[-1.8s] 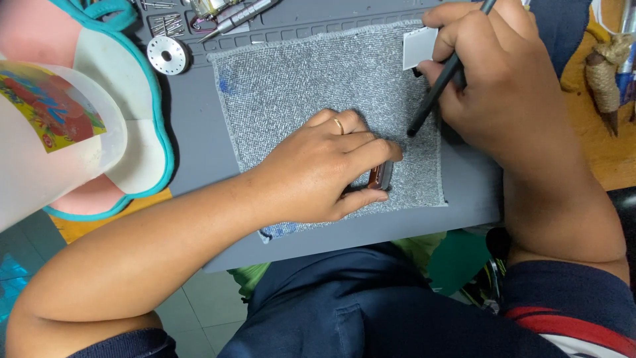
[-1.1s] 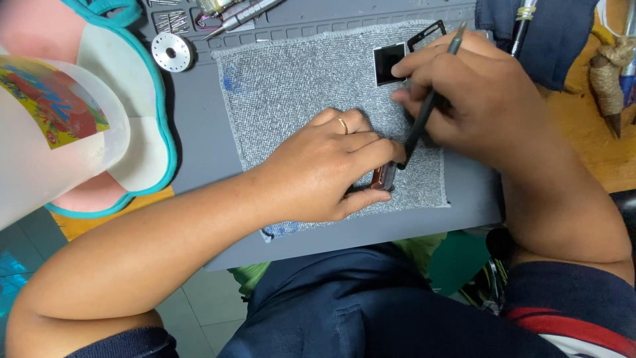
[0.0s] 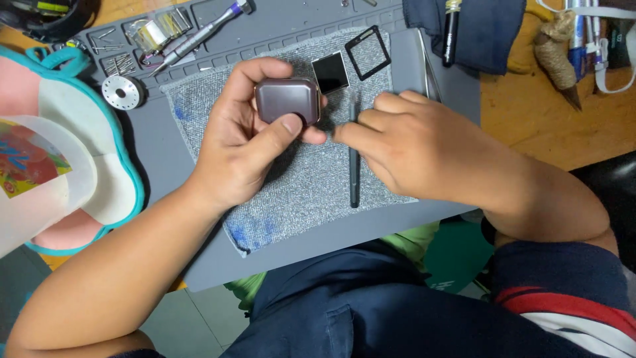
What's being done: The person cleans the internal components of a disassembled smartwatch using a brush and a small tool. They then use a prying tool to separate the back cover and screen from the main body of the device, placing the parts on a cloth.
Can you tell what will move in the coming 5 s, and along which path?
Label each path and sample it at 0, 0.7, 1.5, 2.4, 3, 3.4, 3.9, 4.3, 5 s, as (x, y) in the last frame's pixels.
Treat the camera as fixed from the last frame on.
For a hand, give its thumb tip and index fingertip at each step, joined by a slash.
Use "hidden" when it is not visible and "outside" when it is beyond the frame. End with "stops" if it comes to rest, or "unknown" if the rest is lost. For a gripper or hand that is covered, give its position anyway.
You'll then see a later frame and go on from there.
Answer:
dark gray precision screwdriver: (355, 159) (350, 153) (345, 147) (336, 151) (339, 150) (341, 149) (341, 148) (348, 156) (340, 156)
metal screwdriver bit: (354, 102) (346, 95) hidden hidden hidden (383, 19) stops
metal screwdriver bit: hidden hidden hidden hidden hidden (350, 99) (350, 103) (360, 112) (346, 111)
left hand: (299, 122)/(288, 77) (333, 198)/(357, 166) (327, 205)/(353, 162) (322, 204)/(350, 163) (323, 205)/(351, 164) (327, 204)/(352, 164) (327, 203)/(353, 166) (330, 202)/(360, 172) (327, 197)/(354, 178)
right hand: (366, 141)/(349, 135) (377, 99)/(344, 103) (376, 77)/(356, 87) unknown

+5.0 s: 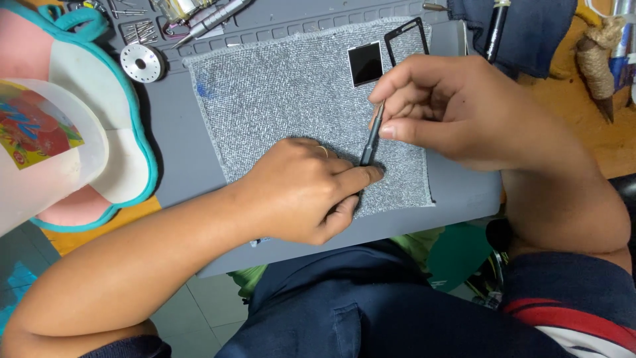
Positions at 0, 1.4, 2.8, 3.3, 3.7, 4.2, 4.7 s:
dark gray precision screwdriver: (369, 152) (522, 114) (515, 117) (508, 150) (504, 163) (511, 175) (505, 170)
metal screwdriver bit: (382, 105) (405, 116) (394, 128) (397, 135) (393, 137) (390, 132) (382, 139)
left hand: (353, 195)/(381, 176) (346, 145)/(360, 83) (341, 140)/(365, 103) (335, 138)/(363, 102) (334, 133)/(363, 101) (351, 155)/(365, 109) (348, 151)/(360, 104)
right hand: (388, 130)/(373, 105) (430, 121)/(440, 102) (417, 135)/(425, 114) (419, 155)/(429, 133) (407, 154)/(417, 143) (402, 155)/(410, 142) (389, 159)/(403, 139)

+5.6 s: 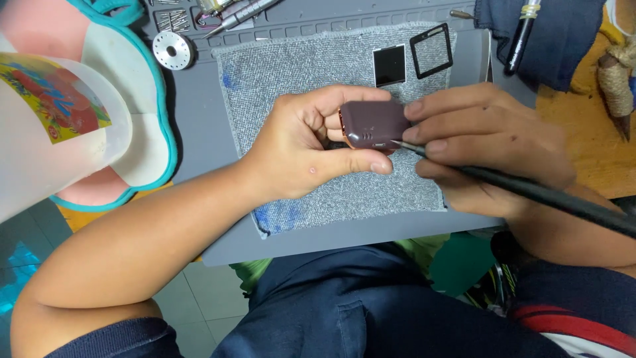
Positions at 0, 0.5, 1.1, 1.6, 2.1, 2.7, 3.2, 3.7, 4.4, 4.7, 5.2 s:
dark gray precision screwdriver: (527, 189) (510, 203) (506, 203) (533, 139) (485, 139) (396, 133) (508, 112) (533, 128) (483, 98) (514, 129) (504, 138)
maroon smartwatch body: (372, 126) (369, 123) (370, 122) (380, 146) (371, 140) (380, 218) (377, 182) (362, 86) (310, 49) (359, 94) (358, 95)
maroon back cover: (376, 123) (374, 120) (376, 115) (401, 105) (396, 120) (357, 74) (351, 65) stops
battery with yellow tape: hidden hidden hidden (389, 145) (384, 148) (383, 219) (386, 184) (369, 90) (315, 52) (369, 98) (368, 100)
metal screwdriver bit: (406, 145) (394, 143) (398, 138) (426, 82) (390, 85) (404, 62) (417, 41) (448, 114) (441, 6) (394, 77) (392, 91)
left hand: (383, 172)/(388, 99) (386, 166)/(383, 97) (388, 158)/(383, 88) (387, 171)/(392, 130) (386, 171)/(395, 127) (365, 230)/(391, 206) (371, 205)/(406, 163) (357, 103)/(363, 42) (301, 62)/(301, 21) (352, 105)/(356, 65) (354, 108)/(358, 65)
right hand: (418, 167)/(434, 150) (393, 169)/(411, 152) (399, 163)/(411, 150) (435, 103)/(449, 94) (396, 99)/(411, 97) (373, 68)/(370, 70) (416, 46)/(435, 47) (561, 130)/(452, 90) (439, 86)/(458, 55) (436, 122)/(437, 90) (430, 133)/(427, 100)

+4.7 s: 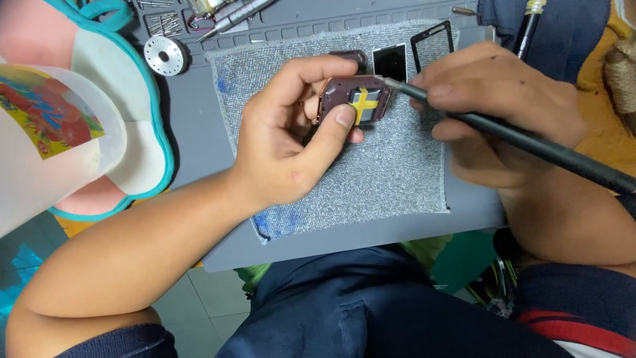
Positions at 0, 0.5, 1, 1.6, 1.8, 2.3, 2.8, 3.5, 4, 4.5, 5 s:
dark gray precision screwdriver: (517, 137) (506, 146) (511, 139) (535, 93) (521, 117) (487, 113) (501, 106) (468, 131) (540, 84) (526, 54) (519, 41)
maroon smartwatch body: (355, 101) (353, 102) (362, 110) (363, 95) (359, 94) (357, 91) (359, 155) (350, 170) stops
battery with yellow tape: (365, 104) (366, 106) (376, 108) (377, 115) (374, 115) (394, 111) (411, 113) (374, 124) (393, 161) (397, 154) (394, 155)
metal screwdriver bit: (391, 83) (387, 98) (392, 103) (398, 97) (396, 60) (432, 11) (448, 6) (433, 38) (465, 26) (490, 17) (470, 51)
left hand: (347, 113)/(350, 70) (350, 115)/(353, 71) (362, 126)/(365, 82) (358, 112)/(358, 71) (355, 111)/(357, 68) (347, 107)/(351, 67) (359, 155)/(371, 122) (373, 139)/(373, 127) (393, 169)/(385, 156) (396, 171)/(401, 144) (385, 153)/(394, 127)
right hand: (435, 129)/(435, 95) (429, 140)/(426, 106) (430, 140)/(426, 106) (451, 106)/(428, 88) (453, 109)/(435, 93) (417, 110)/(442, 92) (435, 95)/(463, 81) (422, 118)/(436, 95) (601, 22)/(556, 19) (489, 20)/(492, 42) (478, 38)/(488, 39)

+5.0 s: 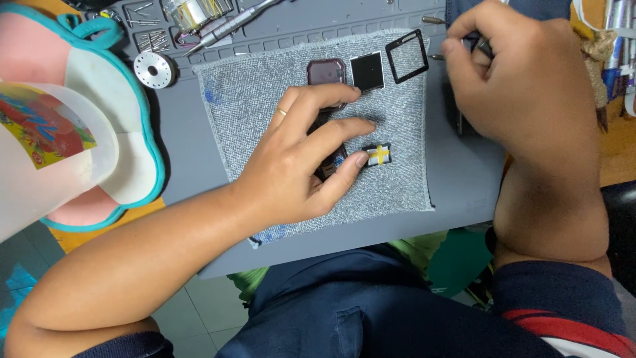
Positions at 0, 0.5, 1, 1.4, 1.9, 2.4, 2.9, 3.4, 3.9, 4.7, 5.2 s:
dark gray precision screwdriver: (483, 46) (457, 66) (428, 90) (401, 112) (377, 113) (403, 100) (431, 87) (462, 72) (438, 118) (440, 142) (428, 145)
metal screwdriver bit: (432, 20) (432, 17) (407, 47) (384, 76) (348, 121) (360, 114) (371, 107) (381, 101) (351, 122) (344, 136) (342, 136)
left hand: (360, 152)/(368, 128) (336, 134)/(345, 116) (354, 147)/(363, 134) (332, 122)/(347, 98) (340, 127)/(344, 89) (325, 133)/(362, 106) (339, 197)/(316, 141) (329, 191)/(294, 155) (326, 190)/(284, 145) (326, 190)/(284, 145) (335, 193)/(282, 144)
right hand: (446, 44)/(455, 45) (452, 18)/(468, 44) (373, 137)/(371, 128) (394, 109)/(390, 62) (386, 111)/(366, 80) (386, 120)/(386, 128) (443, 64)/(444, 59) (400, 92)/(399, 77) (416, 132)/(410, 104) (404, 152)/(407, 127) (394, 165)/(395, 131)

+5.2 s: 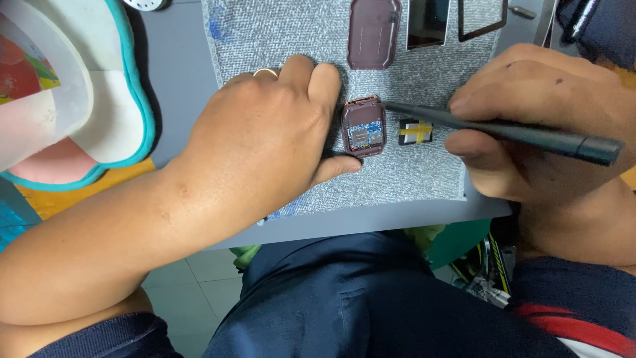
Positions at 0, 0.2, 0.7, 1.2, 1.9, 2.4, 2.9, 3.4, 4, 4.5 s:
dark gray precision screwdriver: (507, 130) (505, 130) (476, 146) (471, 148) (471, 143) (468, 142) (465, 124) (453, 148) (446, 145) (460, 132)
metal screwdriver bit: (391, 105) (390, 106) (387, 106) (387, 107) (387, 107) (384, 107) (385, 107) (381, 116) (375, 118) (380, 116)
right hand: (452, 151)/(461, 106) (445, 148)/(459, 107) (408, 174)/(442, 112) (398, 167)/(430, 114) (403, 155)/(428, 102) (408, 147)/(430, 97) (424, 129)/(416, 101) (414, 157)/(511, 170) (411, 163)/(502, 175) unknown

